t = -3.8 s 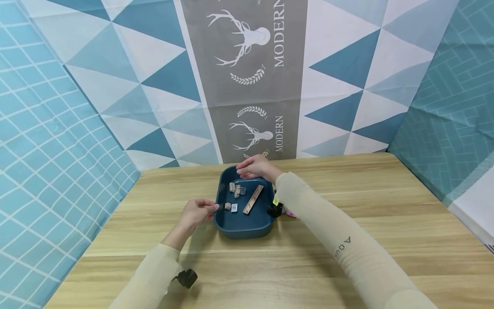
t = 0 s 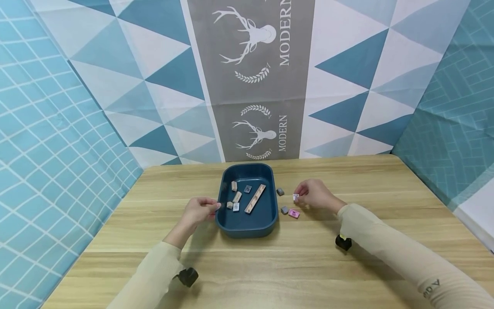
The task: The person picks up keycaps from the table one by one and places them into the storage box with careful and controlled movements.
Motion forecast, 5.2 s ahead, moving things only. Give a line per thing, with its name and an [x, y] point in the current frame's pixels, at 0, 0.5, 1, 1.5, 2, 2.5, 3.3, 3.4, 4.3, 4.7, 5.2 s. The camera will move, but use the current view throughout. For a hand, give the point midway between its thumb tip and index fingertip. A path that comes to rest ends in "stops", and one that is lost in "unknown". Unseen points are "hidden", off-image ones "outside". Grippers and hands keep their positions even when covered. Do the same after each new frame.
white square keycap: [296, 197] [298, 194] [297, 191] [294, 187] [291, 184] [285, 180] [283, 177] [281, 177] [265, 172] [260, 170] [251, 166]
right hand: [293, 200] [294, 194] [293, 192] [290, 189] [287, 185] [281, 180] [278, 178] [276, 177] [261, 172] [256, 170] [246, 165]

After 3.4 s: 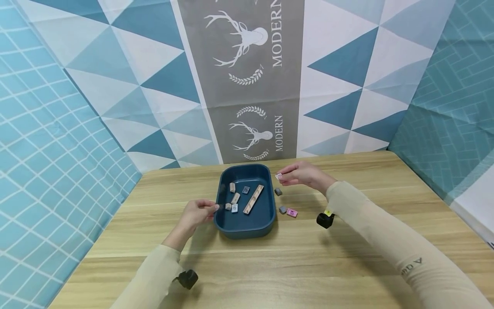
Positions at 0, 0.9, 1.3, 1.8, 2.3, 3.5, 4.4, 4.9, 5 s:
white square keycap: [279, 177] [263, 173] [258, 171] [248, 167] [236, 172] [245, 182] stops
right hand: [273, 177] [258, 173] [252, 170] [243, 166] [230, 172] [267, 169] [276, 191] stops

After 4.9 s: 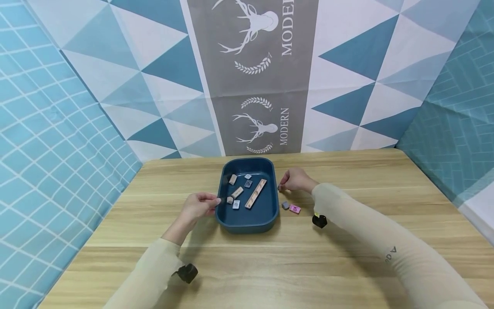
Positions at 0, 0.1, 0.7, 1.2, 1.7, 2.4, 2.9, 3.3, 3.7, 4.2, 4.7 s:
dark gray keycap: [281, 187] [282, 188] [285, 185] [287, 182] [287, 178] [285, 176] [282, 171] [277, 171] [265, 173] [254, 172] [240, 172]
right hand: [278, 189] [279, 189] [280, 186] [282, 183] [283, 180] [281, 174] [277, 170] [272, 171] [260, 172] [249, 172] [236, 172]

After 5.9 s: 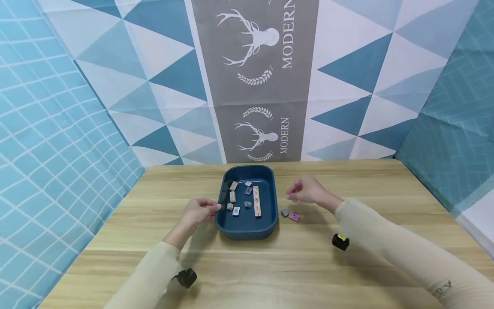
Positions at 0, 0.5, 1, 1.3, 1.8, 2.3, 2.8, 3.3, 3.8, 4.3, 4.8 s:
pink keycap: [294, 216] [294, 216] [294, 215] [295, 215] [298, 211] [295, 202] [296, 195] [294, 189] [285, 185] [275, 184] [267, 182]
right hand: [284, 197] [295, 217] [292, 220] [292, 220] [295, 214] [294, 205] [293, 199] [291, 192] [283, 187] [272, 184] [263, 182]

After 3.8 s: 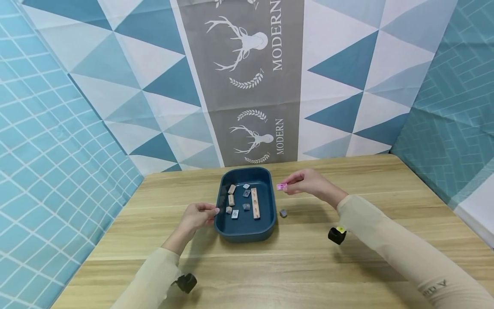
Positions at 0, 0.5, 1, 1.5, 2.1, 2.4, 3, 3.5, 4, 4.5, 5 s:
pink keycap: [282, 186] [272, 185] [264, 184] [254, 178] [241, 176] [236, 176] [248, 196] stops
right hand: [280, 188] [269, 186] [259, 184] [250, 179] [238, 177] [231, 177] [234, 177] [260, 180] [280, 200] [278, 212] [279, 217]

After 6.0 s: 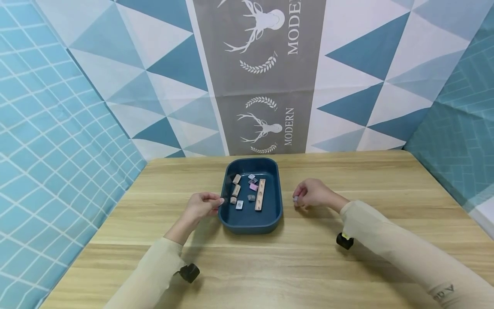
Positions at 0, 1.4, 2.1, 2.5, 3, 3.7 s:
gray-purple keycap: [296, 199] [295, 192] [293, 190] [292, 188] [287, 187] [275, 179]
right hand: [293, 204] [290, 196] [286, 192] [286, 190] [282, 188] [270, 181]

